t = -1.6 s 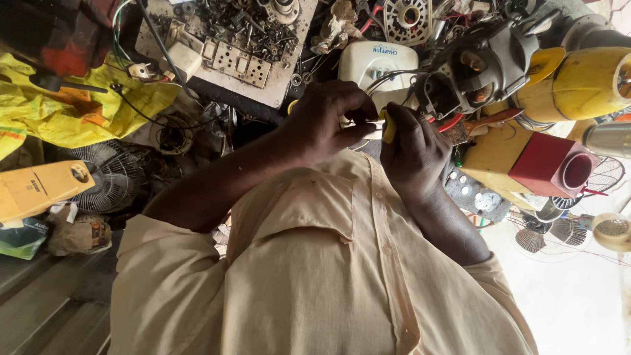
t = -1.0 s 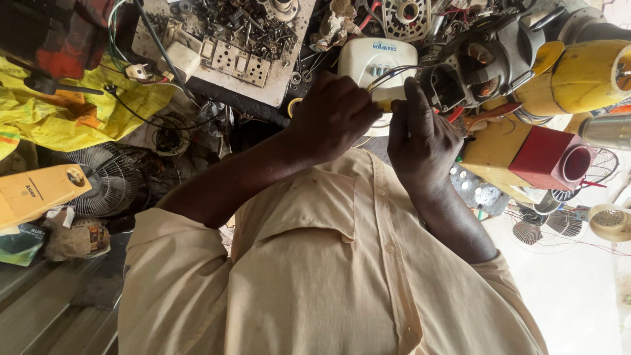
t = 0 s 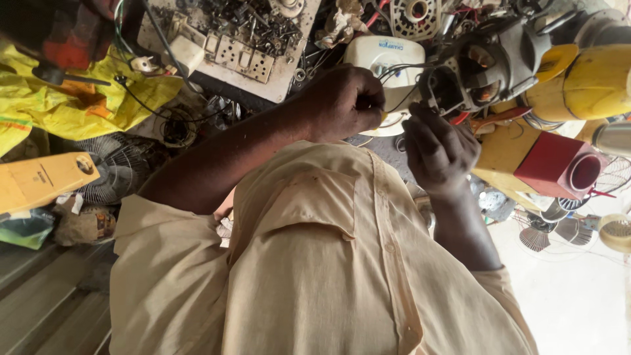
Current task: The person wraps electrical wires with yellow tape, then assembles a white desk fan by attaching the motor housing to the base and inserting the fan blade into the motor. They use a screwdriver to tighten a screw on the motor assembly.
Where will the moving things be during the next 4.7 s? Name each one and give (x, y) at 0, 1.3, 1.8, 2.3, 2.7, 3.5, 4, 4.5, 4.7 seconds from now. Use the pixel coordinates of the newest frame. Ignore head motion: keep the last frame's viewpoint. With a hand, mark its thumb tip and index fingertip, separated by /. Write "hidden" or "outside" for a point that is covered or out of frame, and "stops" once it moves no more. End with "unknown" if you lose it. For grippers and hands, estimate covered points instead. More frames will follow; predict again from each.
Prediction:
strip of yellow tape: (383, 115) (400, 122) (397, 108) (399, 95) (380, 125) (389, 108) (390, 102) (386, 114) (385, 119)
left hand: (377, 118)/(373, 116) (388, 123)/(380, 113) (385, 126)/(389, 114) (395, 116)/(398, 103) (371, 120)/(375, 100) (380, 117)/(381, 109) (385, 121)/(390, 104) (383, 119)/(376, 110) (379, 118)/(381, 115)
right hand: (404, 121)/(411, 123) (412, 117)/(409, 104) (409, 115)/(406, 104) (416, 113)/(420, 96) (390, 130)/(391, 118) (395, 111)/(405, 106) (394, 110)/(405, 98) (393, 109)/(401, 103) (393, 116)/(399, 116)

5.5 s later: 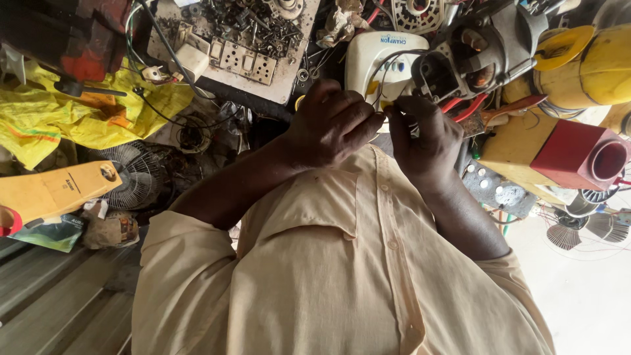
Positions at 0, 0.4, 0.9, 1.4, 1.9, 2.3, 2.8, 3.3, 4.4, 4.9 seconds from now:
strip of yellow tape: (385, 106) (380, 101) (379, 124) (387, 112) (387, 111) (379, 118) (381, 117) hidden hidden (375, 115)
left hand: (380, 126)/(385, 112) (379, 122)/(374, 100) (374, 131)/(373, 122) (379, 122)/(377, 114) (381, 118)/(375, 106) (372, 125)/(371, 118) (375, 126)/(371, 112) (378, 132)/(388, 104) (366, 126)/(357, 115) (340, 95)/(334, 89)
right hand: (389, 109)/(403, 102) (392, 112)/(398, 97) (381, 127)/(382, 124) (390, 118)/(399, 108) (395, 112)/(401, 98) (387, 124)/(384, 119) (391, 117)/(399, 105) (397, 107)/(394, 91) (385, 122)/(377, 108) (380, 129)/(385, 124)

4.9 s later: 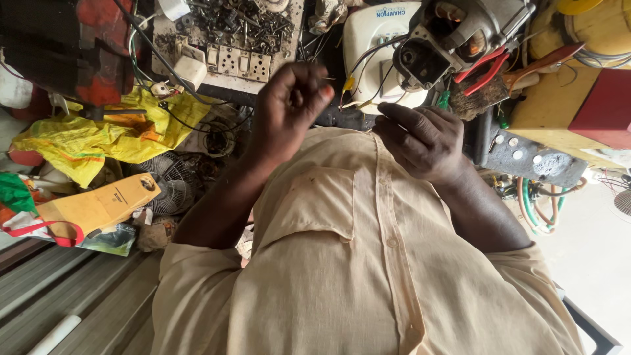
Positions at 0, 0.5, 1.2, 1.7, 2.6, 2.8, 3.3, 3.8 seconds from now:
yellow tape roll: (306, 97) (306, 97) (306, 97) (306, 97) (306, 97) (306, 97) (306, 97) (297, 125)
bunch of motor wires: (365, 65) (369, 72) (383, 79) (389, 81) (384, 72) (383, 69) (435, 167) (435, 167)
left hand: (334, 91)/(326, 86) (355, 104)/(355, 74) (369, 112)/(372, 76) (367, 112)/(373, 79) (376, 98)/(368, 63) (367, 90)/(359, 55) (311, 123)/(310, 110) (287, 137)/(283, 124)
right hand: (377, 126)/(380, 121) (370, 108)/(375, 99) (379, 109)/(381, 103) (380, 108)/(382, 114) (399, 135)/(411, 128) (408, 144)/(419, 136) (428, 167)/(439, 160) (464, 206)/(473, 198)

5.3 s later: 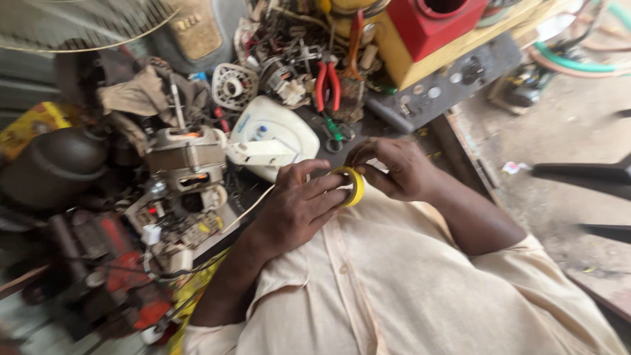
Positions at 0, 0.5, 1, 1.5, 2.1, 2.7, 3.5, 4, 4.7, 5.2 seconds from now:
yellow tape roll: (347, 186) (347, 189) (308, 155) (304, 146) (310, 150) (309, 154) (323, 166) (132, 270) (131, 207) (131, 207)
strip of yellow tape: hidden hidden hidden hidden hidden hidden (348, 119) (362, 126) (320, 144) (230, 204)
left hand: (338, 212)/(346, 193) (338, 217)/(350, 190) (322, 174)/(313, 159) (312, 163)/(311, 148) (315, 166)/(314, 152) (321, 169)/(314, 151) (322, 210)/(315, 203) (102, 269)/(91, 277) (116, 237)/(120, 242) (221, 221)/(234, 219)
right hand: (360, 169)/(359, 163) (358, 166)/(363, 163) (401, 147)/(403, 144) (385, 163)/(387, 153) (331, 161)/(329, 150) (335, 171)/(333, 160) (353, 139)/(353, 136) (360, 132)/(366, 128) (320, 147)/(320, 135) (249, 210)/(230, 192)

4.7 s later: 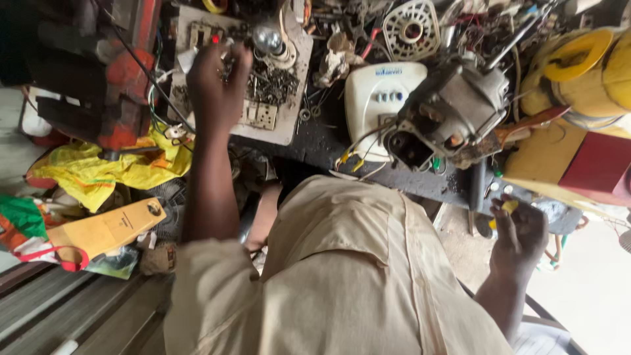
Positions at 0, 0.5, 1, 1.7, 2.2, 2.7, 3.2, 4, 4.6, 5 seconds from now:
strip of yellow tape: (505, 210) (446, 206) (450, 206) (451, 241) (414, 225) (403, 227) (397, 217) (421, 188) (431, 221) (434, 222)
bunch of motor wires: (359, 144) (359, 144) (359, 144) (359, 144) (359, 144) (409, 137) (406, 139) (418, 142) (428, 140) (430, 155)
left hand: (245, 53)/(238, 58) (438, 219)/(434, 219) (451, 200)/(445, 206) (452, 240)/(439, 228) (398, 173)/(380, 145) (392, 154)/(395, 149) (388, 155)/(386, 148) (397, 159)/(394, 152) (403, 152)/(410, 147) (411, 171)/(420, 143)
right hand: (502, 212)/(515, 206) (439, 217)/(463, 202) (446, 227)/(468, 208) (459, 246)/(452, 227) (424, 233)/(426, 221) (408, 235)/(412, 229) (403, 227)/(401, 221) (427, 192)/(424, 184) (439, 228)/(434, 218) (442, 227)/(439, 217)

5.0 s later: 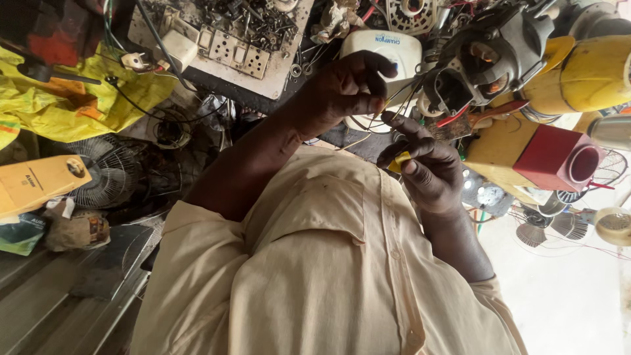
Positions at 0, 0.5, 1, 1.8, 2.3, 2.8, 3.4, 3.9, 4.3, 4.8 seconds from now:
strip of yellow tape: (399, 162) (400, 161) (404, 155) (391, 120) (389, 116) (387, 117) (385, 114) (383, 115) (386, 119) (389, 126)
bunch of motor wires: (397, 95) (399, 88) (401, 82) (394, 78) (397, 82) (402, 85) (404, 91) (399, 92) stops
left hand: (379, 106)/(389, 77) (375, 137)/(377, 102) (383, 123)/(377, 107) (378, 115)/(379, 107) (373, 106)/(375, 99) (381, 109)/(381, 107) (377, 126)/(381, 98) (380, 123)/(379, 109) (379, 118)/(380, 108) (379, 130)/(379, 108)
right hand: (408, 167)/(405, 156) (407, 168)/(402, 157) (412, 163)/(405, 153) (395, 128)/(389, 115) (394, 124)/(390, 109) (390, 126)/(389, 111) (391, 119)/(391, 111) (390, 120)/(391, 113) (393, 130)/(396, 123) (402, 132)/(416, 124)

